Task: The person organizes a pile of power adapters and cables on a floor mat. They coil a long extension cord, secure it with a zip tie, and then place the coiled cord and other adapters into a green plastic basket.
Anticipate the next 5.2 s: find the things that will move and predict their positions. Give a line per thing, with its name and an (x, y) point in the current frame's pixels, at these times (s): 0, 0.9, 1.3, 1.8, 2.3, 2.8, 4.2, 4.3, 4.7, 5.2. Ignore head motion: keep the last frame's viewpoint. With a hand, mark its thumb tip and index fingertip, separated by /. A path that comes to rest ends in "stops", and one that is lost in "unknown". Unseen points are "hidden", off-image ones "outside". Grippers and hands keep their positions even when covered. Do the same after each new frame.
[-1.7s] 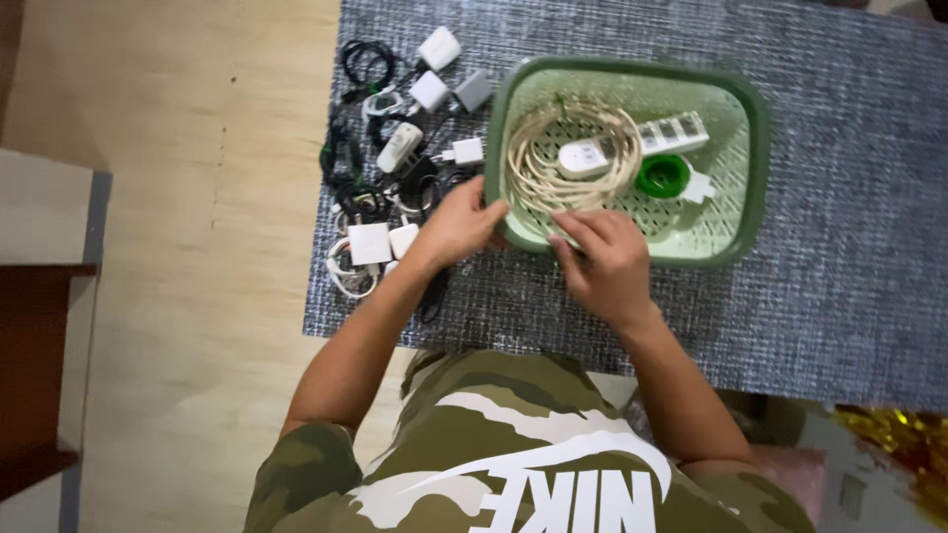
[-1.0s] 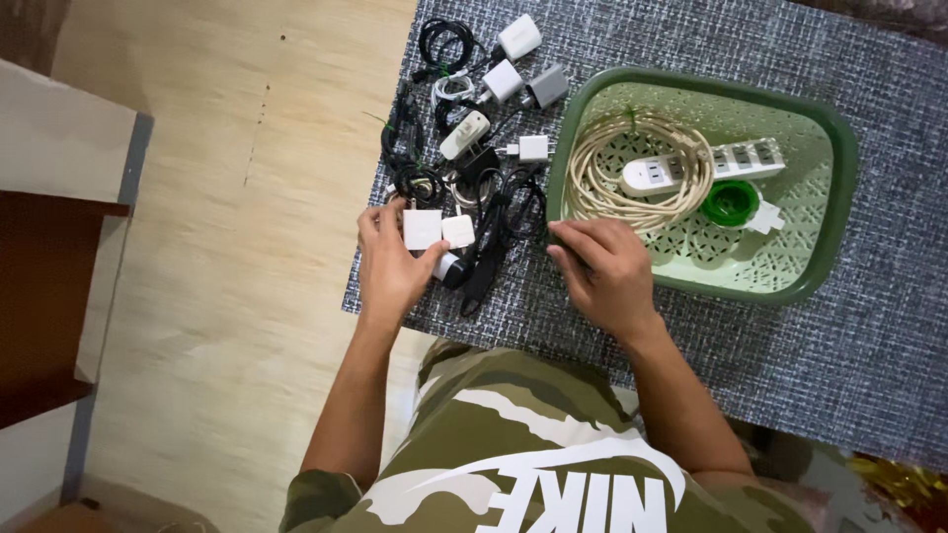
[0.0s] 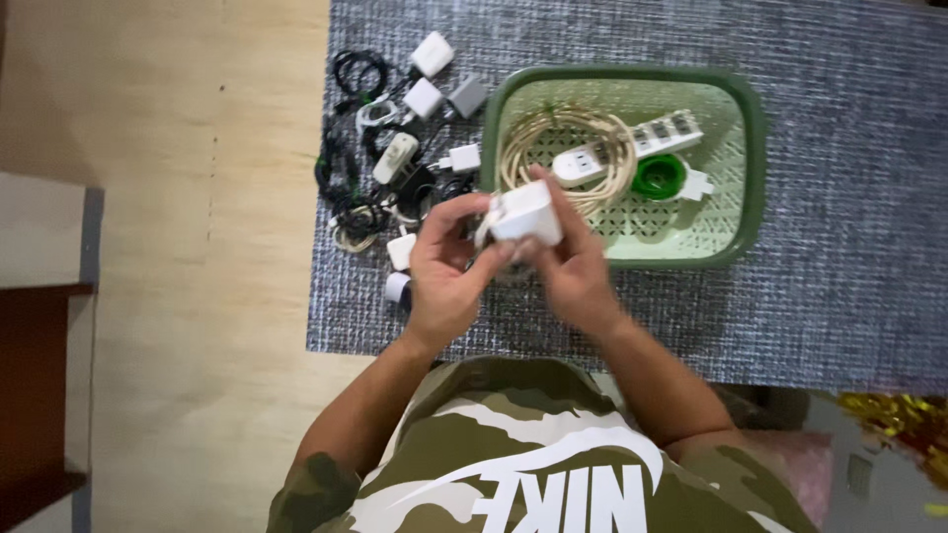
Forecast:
large white charger with white cable: (523, 216) (605, 214) (607, 213) (560, 217) stops
black charger with coiled black cable: (378, 204) (378, 204) (378, 204) (378, 204) (333, 218) (321, 219) (515, 239) (516, 235) (503, 225) (475, 233)
black laptop power adapter with cord and plug: (440, 200) (440, 200) (440, 200) (440, 200) (440, 200) (440, 200) (440, 200) (440, 200) (440, 200) (402, 247)
left hand: (505, 249)/(488, 201) (528, 278)/(528, 243) (489, 268)/(490, 251) (368, 237)/(359, 224) (340, 227)/(320, 195) (342, 228)/(333, 209) (497, 219)/(500, 213) (504, 223)/(511, 200) (400, 258)/(387, 236) (436, 277)/(395, 215)
right hand: (522, 245)/(537, 176) (604, 217)/(605, 198) (613, 205)/(622, 178) (497, 251)/(499, 239) (474, 258)/(475, 235) (476, 251)/(479, 227) (531, 240)/(548, 217) (534, 236)/(552, 215) (522, 224)/(529, 214) (466, 246)/(468, 230)

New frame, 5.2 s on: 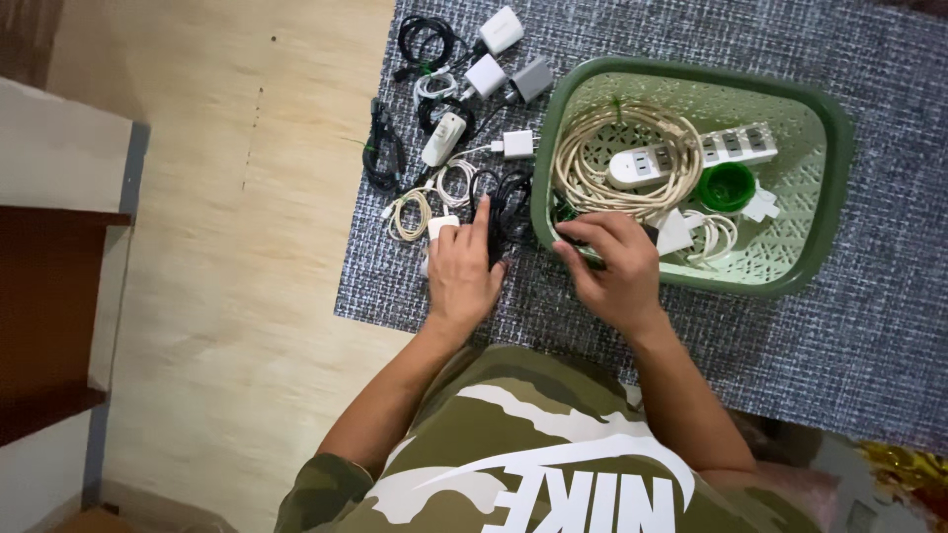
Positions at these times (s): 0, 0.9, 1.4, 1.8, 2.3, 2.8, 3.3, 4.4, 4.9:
black laptop power adapter with cord and plug: (495, 230) (617, 216) (761, 175) (752, 200) (756, 208) (748, 214) stops
oblong white charger with black cable: (443, 139) (443, 139) (443, 139) (443, 139) (443, 139) (443, 139) (443, 139) (432, 147) (517, 146)
left hand: (503, 265)/(480, 196) (526, 252)/(524, 210) (727, 187)/(715, 174) (689, 220)/(685, 191) (665, 271)/(676, 224) (659, 282)/(670, 253) (664, 289)/(678, 267) (437, 163)/(406, 129) (494, 175)/(474, 136)
right hand: (556, 242)/(564, 226) (621, 241)/(635, 209) (690, 254)/(743, 187) (696, 242)/(742, 204) (715, 285)/(735, 244) (700, 267)/(718, 236) (697, 254)/(722, 255) (586, 253)/(612, 204) (609, 239)/(638, 201)

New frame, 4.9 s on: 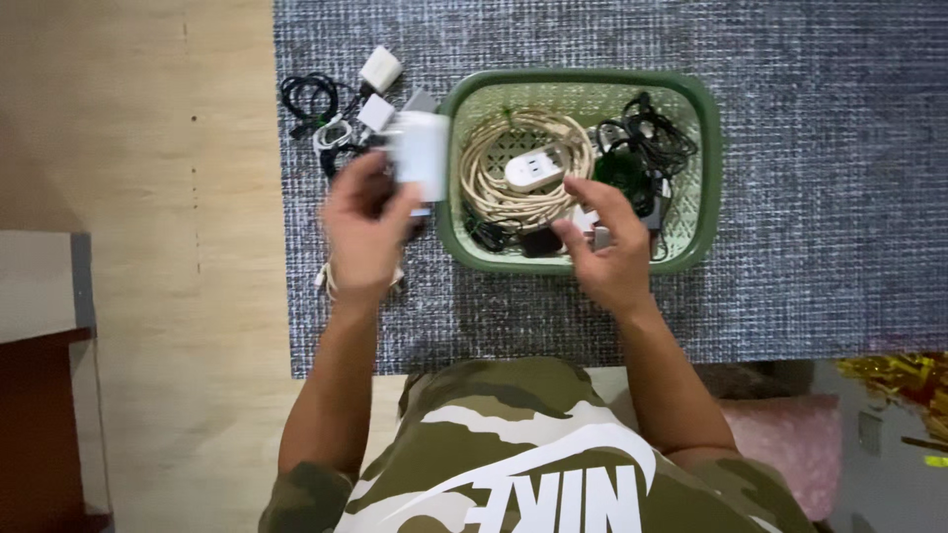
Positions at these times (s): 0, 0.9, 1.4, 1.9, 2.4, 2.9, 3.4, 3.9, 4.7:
oblong white charger with black cable: (416, 157) (544, 123) (526, 141) (501, 130) stops
square white charger with beige cable: (390, 275) (390, 275) (390, 275) (390, 275) (395, 271) (372, 277) (566, 196) (575, 188) (569, 164)
left hand: (419, 184)/(392, 149) (525, 161)/(494, 105) (525, 183)/(498, 135) (382, 254)/(388, 221) (422, 298)/(385, 231) (398, 299)/(366, 257) (563, 226)/(557, 161) (575, 217)/(562, 146) (387, 208)/(379, 196)
right hand: (553, 221)/(571, 178) (549, 209)/(549, 153) (541, 230)/(532, 179) (536, 259)/(528, 221) (532, 253)/(524, 213) (539, 243)/(536, 207) (595, 217)/(604, 179) (582, 215)/(586, 180) (575, 215)/(586, 179)

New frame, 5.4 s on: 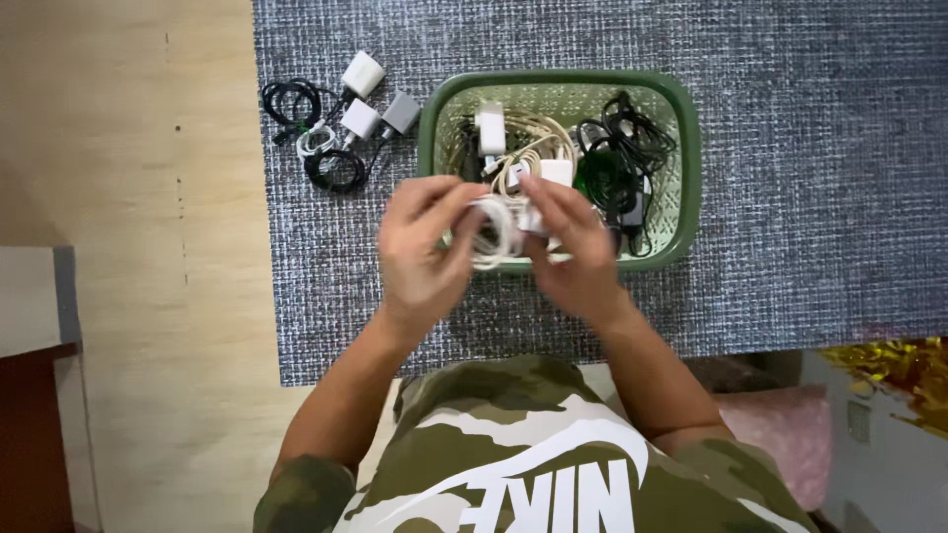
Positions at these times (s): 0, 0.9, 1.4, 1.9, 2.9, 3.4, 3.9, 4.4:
flat white charger with white cable: (518, 225) (543, 228) (560, 271) stops
gray charger with black cable: (400, 113) (400, 113) (400, 113) (361, 163) (655, 228) (638, 216) (614, 216) (576, 228)
left hand: (474, 210)/(478, 189) (495, 216)/(498, 196) (386, 176)/(368, 158) (366, 183)/(357, 176) (600, 185)/(603, 151) (577, 191)/(600, 153) (582, 200)/(595, 149) (361, 177)/(329, 161)
right hand: (512, 229)/(520, 176) (541, 240)/(542, 212) (531, 243)/(534, 228) (531, 256)/(528, 236) (607, 233)/(643, 206) (603, 231)/(617, 187) (595, 227)/(612, 181) (585, 223)/(612, 173)

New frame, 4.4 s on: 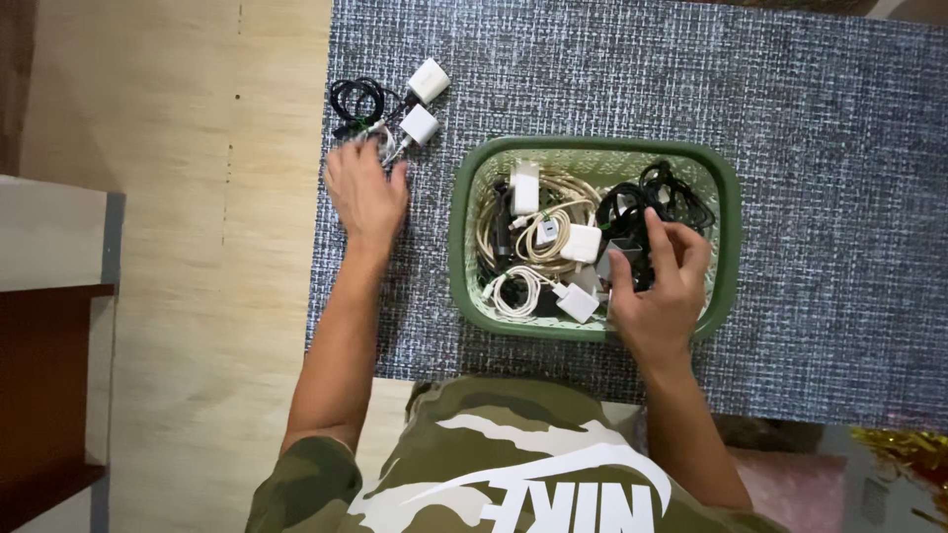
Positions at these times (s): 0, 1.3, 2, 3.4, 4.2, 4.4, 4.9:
small white charger with white cable: (418, 126) (567, 169) (572, 167) (578, 159) (620, 169) stops
white charger with coiled black cable: (428, 81) (428, 81) (428, 81) (387, 116) (527, 195) (520, 200) (537, 193)
left hand: (404, 159)/(378, 137) (537, 190)/(537, 178) (521, 196)/(535, 177) (372, 125)/(374, 131) (544, 263)/(528, 262) (538, 261)/(525, 262) (569, 261)/(538, 185)
right hand: (611, 253)/(648, 212) (579, 177)/(567, 156) (581, 186)/(571, 172) (567, 186)/(562, 144) (552, 212)/(509, 184) (531, 214)/(513, 167) (543, 223)/(536, 162)

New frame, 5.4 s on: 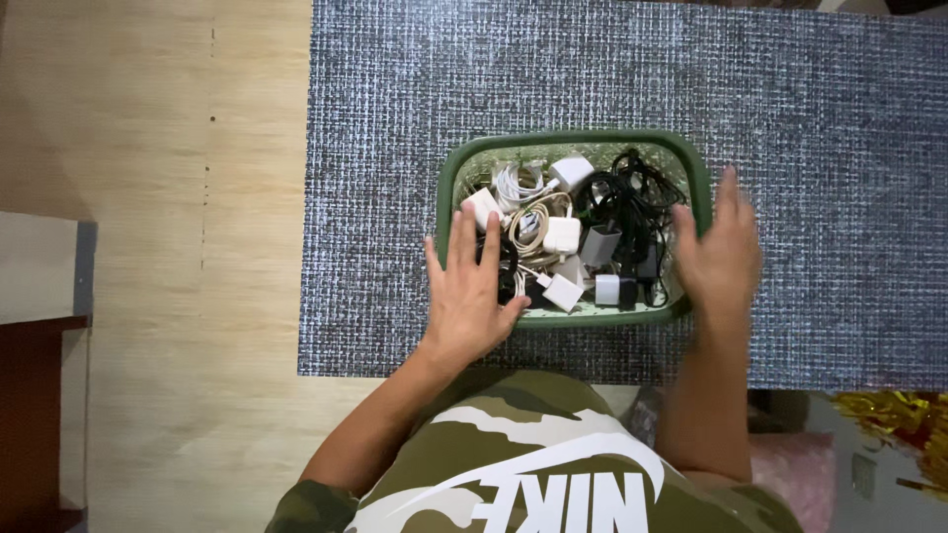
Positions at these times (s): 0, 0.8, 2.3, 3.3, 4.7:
green plastic basket: (573, 228) (523, 274) (341, 294) (327, 288) (305, 241)
left hand: (525, 302)/(487, 214) (456, 306)/(405, 257) (211, 313)/(222, 319) (183, 303)/(198, 311) (158, 255)/(166, 254)
right hand: (674, 201)/(727, 160) (641, 264)/(661, 225) (509, 211)/(519, 178) (493, 210)/(498, 183) (469, 164)/(471, 144)

